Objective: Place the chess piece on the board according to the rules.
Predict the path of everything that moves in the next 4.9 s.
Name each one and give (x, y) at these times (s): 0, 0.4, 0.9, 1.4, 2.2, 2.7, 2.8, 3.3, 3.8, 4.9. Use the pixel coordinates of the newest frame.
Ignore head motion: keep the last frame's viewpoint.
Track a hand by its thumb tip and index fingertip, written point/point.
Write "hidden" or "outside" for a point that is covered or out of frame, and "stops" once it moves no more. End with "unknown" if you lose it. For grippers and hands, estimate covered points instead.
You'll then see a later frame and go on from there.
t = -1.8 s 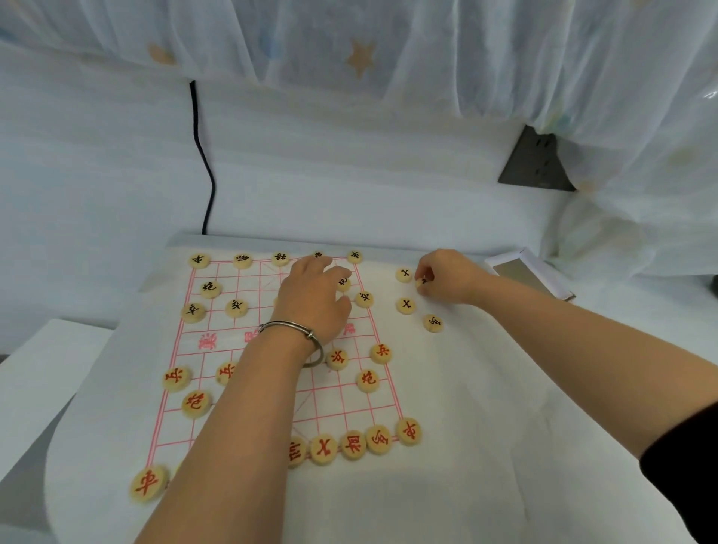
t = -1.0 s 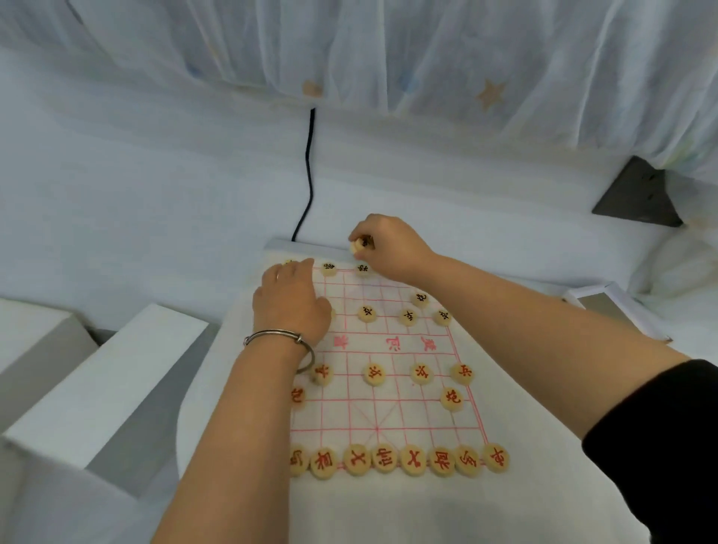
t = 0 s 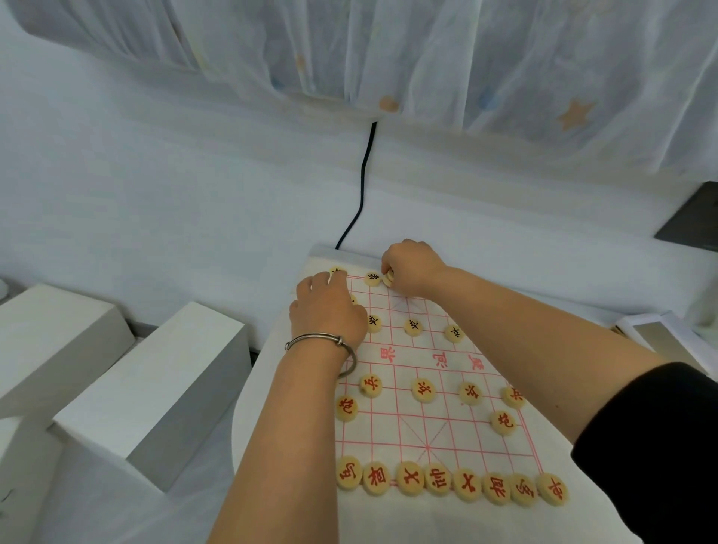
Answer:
round wooden chess piece, black horse: (395, 255) (387, 255) (360, 265) (352, 275) stops
round wooden chess piece, black advisor: (535, 351) (535, 351) (535, 351) (535, 351) (535, 351) (535, 351) (534, 351) (489, 289) hidden (424, 285)
round wooden chess piece, black horse: (563, 375) (563, 375) (563, 375) (563, 375) (563, 375) (562, 379) (551, 362) (502, 281) (429, 272) (461, 285)
left hand: (350, 298)/(341, 264) (350, 298)/(339, 264) (334, 297)/(322, 270) (343, 293)/(333, 265) (468, 319)/(473, 298) (454, 329)/(459, 310) (451, 328)/(457, 309) (425, 317)/(425, 302) (416, 314)/(414, 299) (427, 314)/(425, 296)
right hand: (396, 270)/(385, 270) (382, 266)/(379, 253) (359, 268)/(357, 257) (357, 268)/(356, 253) (543, 304)/(522, 306) (553, 375)/(558, 377) (542, 344)/(546, 342) (491, 293)/(485, 282) (431, 275)/(418, 268) (462, 287)/(457, 279)

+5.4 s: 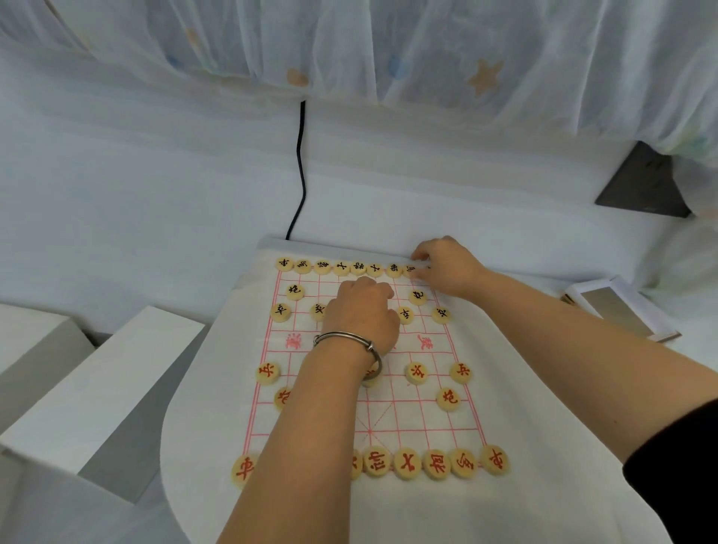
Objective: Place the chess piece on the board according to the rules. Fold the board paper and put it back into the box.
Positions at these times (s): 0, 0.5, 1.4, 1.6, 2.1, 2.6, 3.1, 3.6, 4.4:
white cardboard box tray: (620, 310) (620, 310) (620, 310) (620, 310) (620, 310) (585, 315) (532, 333) (520, 335) (545, 292)
brown printed chess box lid: (611, 319) (611, 319) (611, 319) (611, 319) (611, 319) (571, 325) (528, 347) (528, 364) (563, 370)
left hand: (390, 302)/(390, 285) (397, 302)/(394, 284) (394, 302)/(389, 288) (402, 302)/(400, 284) (488, 323)/(485, 284) (508, 358)/(507, 314) (490, 371)/(489, 330) (478, 341)/(476, 303) (527, 329)/(509, 289)
right hand: (413, 270)/(413, 257) (419, 277)/(389, 262) (430, 277)/(405, 258) (453, 279)/(426, 249) (545, 318)/(547, 285) (555, 343)/(562, 325) (527, 371)/(535, 382) (516, 355)/(521, 370) (629, 282)/(620, 294)

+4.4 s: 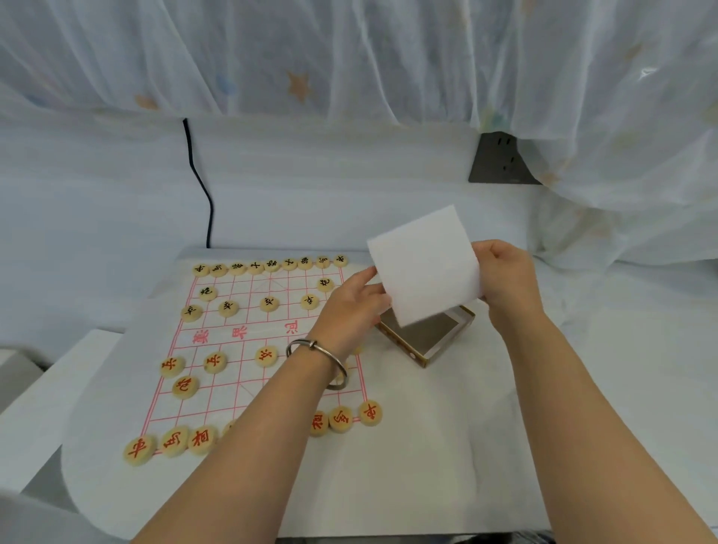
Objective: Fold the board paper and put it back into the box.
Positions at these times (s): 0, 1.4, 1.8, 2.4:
white cardboard box tray: (426, 265) (434, 310) (443, 299) hidden
brown printed chess box lid: (425, 328) (430, 327) (439, 310) (417, 312)
left hand: (388, 296)/(381, 264) (389, 292)/(395, 306) (403, 292)/(388, 280) (373, 325)/(404, 312)
right hand: (478, 245)/(465, 256) (450, 287)/(449, 281) (468, 283)/(468, 263) (469, 326)/(438, 324)

